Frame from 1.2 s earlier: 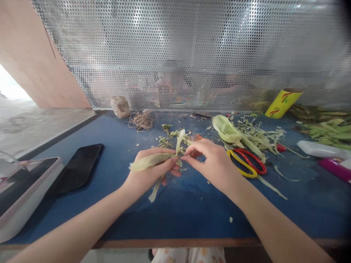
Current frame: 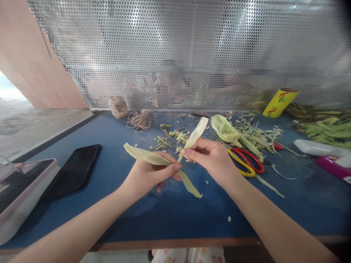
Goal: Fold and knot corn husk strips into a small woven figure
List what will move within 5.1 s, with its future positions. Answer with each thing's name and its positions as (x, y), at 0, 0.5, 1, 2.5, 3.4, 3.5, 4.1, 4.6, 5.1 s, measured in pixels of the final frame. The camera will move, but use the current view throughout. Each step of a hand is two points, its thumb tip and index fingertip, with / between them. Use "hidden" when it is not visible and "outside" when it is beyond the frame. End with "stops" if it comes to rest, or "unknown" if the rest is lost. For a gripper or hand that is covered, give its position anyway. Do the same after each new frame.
knotted pale green corn husk strips: (177, 164) (174, 156) (176, 158) (176, 154) (172, 155) (171, 155) (178, 164) (178, 158) (175, 157)
left hand: (185, 166)/(179, 167) (173, 150)/(170, 145) (175, 155)/(171, 163) (177, 162)/(181, 150) (173, 158)/(173, 155) (173, 157)/(174, 155) (178, 167)/(180, 168) (180, 163)/(180, 160) (179, 160)/(172, 160)
right hand: (182, 151)/(187, 158) (175, 160)/(175, 161) (178, 159)/(185, 165) (186, 157)/(179, 153) (179, 157)/(181, 165) (180, 158)/(181, 168) (177, 155)/(181, 162) (181, 152)/(184, 154) (178, 156)/(182, 160)

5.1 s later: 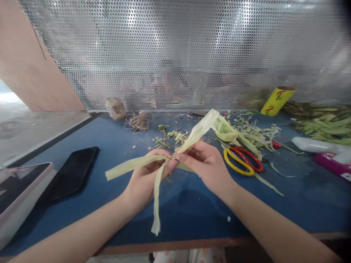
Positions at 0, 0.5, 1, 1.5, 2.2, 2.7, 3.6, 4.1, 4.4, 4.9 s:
knotted pale green corn husk strips: (173, 159) (176, 165) (175, 162) (172, 160) (173, 154) (173, 155) (175, 155) (172, 158) (171, 164) (173, 163)
left hand: (176, 161)/(170, 161) (180, 174)/(177, 165) (178, 163)/(172, 170) (177, 167)/(171, 162) (166, 157)/(170, 157) (169, 156)/(175, 156) (168, 161)/(179, 156) (168, 155)/(171, 172) (167, 157)/(176, 150) (167, 155)/(175, 149)
right hand: (176, 157)/(180, 161) (179, 154)/(183, 159) (177, 157)/(182, 162) (177, 165)/(176, 162) (182, 161)/(183, 166) (176, 165)/(179, 169) (177, 162)/(177, 160) (172, 166)/(172, 162) (172, 174)/(173, 169) (176, 169)/(180, 172)

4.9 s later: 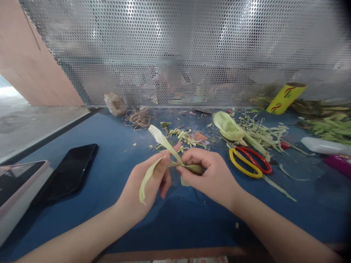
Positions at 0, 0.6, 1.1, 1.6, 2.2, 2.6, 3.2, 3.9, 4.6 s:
knotted pale green corn husk strips: (177, 164) (180, 160) (183, 156) (179, 158) (181, 163) (180, 163) (178, 164) (178, 164) (172, 152)
left hand: (171, 155)/(179, 148) (185, 175)/(176, 145) (184, 172)/(183, 155) (173, 152)/(185, 161) (188, 168)/(186, 169) (186, 164)/(183, 171) (178, 154)/(182, 164) (179, 160)/(179, 167) (175, 152)/(177, 149)
right hand: (181, 171)/(186, 174) (179, 165)/(179, 163) (186, 152)/(183, 151) (182, 154)/(179, 156) (179, 163)/(185, 162) (181, 157)/(183, 164) (180, 158)/(181, 156) (188, 167)/(185, 156) (184, 168)/(170, 164)

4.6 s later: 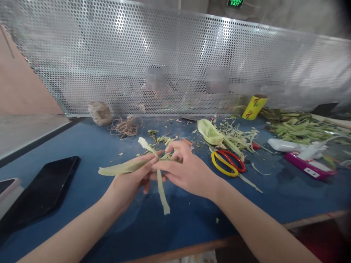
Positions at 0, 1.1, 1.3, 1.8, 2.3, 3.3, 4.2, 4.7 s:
knotted pale green corn husk strips: (158, 160) (162, 160) (163, 161) (159, 167) (165, 170) stops
left hand: (160, 159)/(163, 157) (166, 167)/(164, 159) (164, 164)/(162, 158) (163, 168)/(162, 164) (167, 174)/(170, 172) (167, 173)/(165, 176) (169, 174)/(174, 174) (169, 174)/(170, 176)
right hand: (169, 174)/(156, 171) (166, 156)/(172, 163) (168, 158)/(176, 148) (168, 172)/(161, 178) (171, 166)/(168, 168) (171, 162)/(173, 160) (169, 175)/(165, 180) (167, 177)/(165, 177)

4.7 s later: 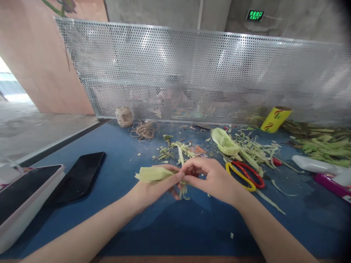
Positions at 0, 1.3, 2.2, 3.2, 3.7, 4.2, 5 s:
knotted pale green corn husk strips: (180, 173) (178, 183) (185, 178) (181, 178) (183, 178) (183, 178) (185, 181)
left hand: (186, 176)/(186, 178) (191, 198)/(187, 200) (190, 183)/(188, 189) (187, 172)/(186, 183) (188, 192)/(189, 178) (189, 191)/(193, 182) (189, 195)/(191, 190)
right hand: (184, 179)/(181, 178) (181, 181)/(182, 183) (191, 164)/(189, 166) (187, 181)/(186, 182) (191, 180)/(186, 183) (194, 183)/(186, 188) (190, 185)/(185, 182)

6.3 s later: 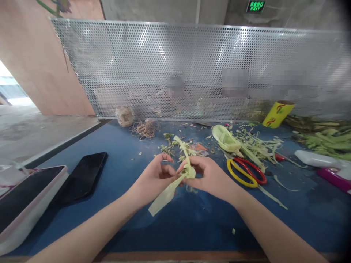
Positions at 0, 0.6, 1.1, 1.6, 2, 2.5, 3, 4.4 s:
knotted pale green corn husk strips: (188, 172) (196, 153) (180, 170) (176, 170) (176, 171) (184, 180) (181, 171) (184, 167)
left hand: (186, 175)/(171, 162) (172, 178)/(176, 161) (184, 178)/(178, 158) (186, 175)/(183, 171) (185, 175)/(183, 174) (193, 182)/(190, 191) (175, 159)/(172, 160) (183, 181)/(181, 187)
right hand: (184, 181)/(180, 175) (193, 157)/(194, 154) (184, 186)/(177, 159) (186, 174)/(181, 163) (192, 172)/(186, 163) (186, 164)/(190, 167) (178, 179)/(174, 167) (182, 168)/(186, 169)

